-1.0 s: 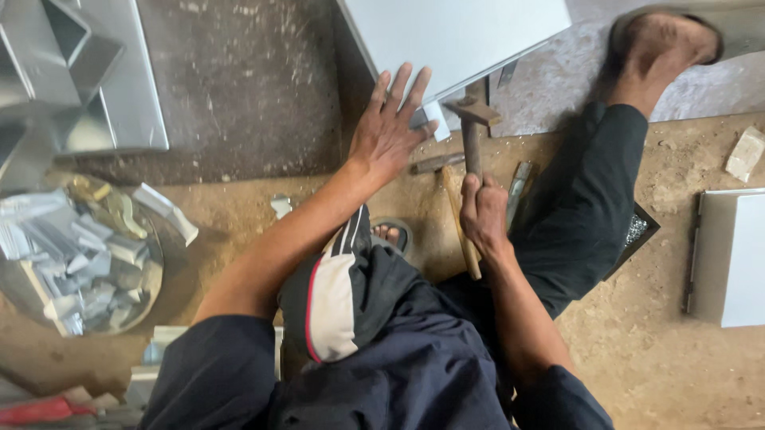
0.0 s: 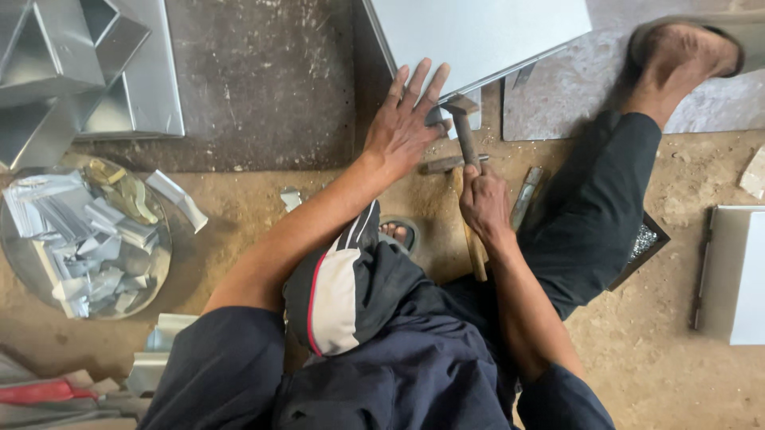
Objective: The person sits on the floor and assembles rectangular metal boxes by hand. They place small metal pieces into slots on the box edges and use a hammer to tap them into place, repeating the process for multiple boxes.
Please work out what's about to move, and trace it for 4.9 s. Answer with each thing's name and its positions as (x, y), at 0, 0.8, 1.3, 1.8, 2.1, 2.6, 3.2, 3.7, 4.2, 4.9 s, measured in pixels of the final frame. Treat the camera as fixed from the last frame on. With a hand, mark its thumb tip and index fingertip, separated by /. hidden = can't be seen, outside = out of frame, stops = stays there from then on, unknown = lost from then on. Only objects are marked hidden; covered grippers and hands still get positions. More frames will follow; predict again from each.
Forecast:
rectangular metal box: (472, 30) outside outside outside outside outside outside (459, 17) (456, 8) (463, 31)
dark-handled hammer: (465, 137) (524, 157) stops
hammer with light wooden handle: (461, 201) (461, 201) (461, 201) (461, 201) (461, 201) (461, 201) (461, 201) (461, 201) (471, 200) (473, 153)
left hand: (435, 132)/(449, 121) (429, 106)/(464, 71) (427, 93)/(463, 54) (433, 92)/(483, 59) (431, 106)/(465, 92) (433, 101)/(462, 88) (443, 108)/(455, 109) (429, 112)/(453, 112) (405, 109)/(442, 102) (435, 107)/(440, 108)
right hand: (472, 168)/(472, 181) (560, 169)/(578, 159) unknown

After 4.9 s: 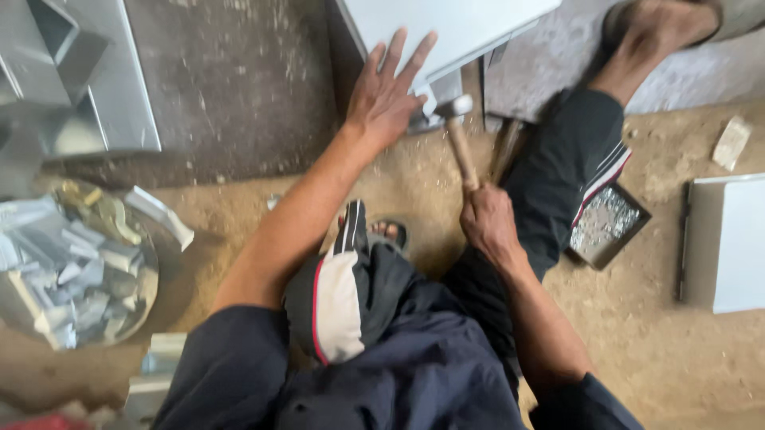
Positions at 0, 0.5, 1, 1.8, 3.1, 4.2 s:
rectangular metal box: (440, 24) (443, 18) (444, 22) outside (381, 28) (386, 29)
dark-handled hammer: (507, 146) (507, 146) (507, 146) (507, 146) (506, 148) (472, 134)
hammer with light wooden handle: (461, 149) (458, 149) (496, 163) (440, 192) stops
left hand: (418, 103)/(423, 103) (420, 103)/(421, 104) (422, 102)/(419, 103) (423, 83)/(442, 65) (429, 112)/(448, 104) (443, 119)/(437, 87)
right hand: (470, 182)/(472, 205) (468, 180)/(470, 196) (473, 182)/(471, 198) (498, 45)/(497, 37) (490, 165)/(503, 165) (460, 165)/(457, 181)

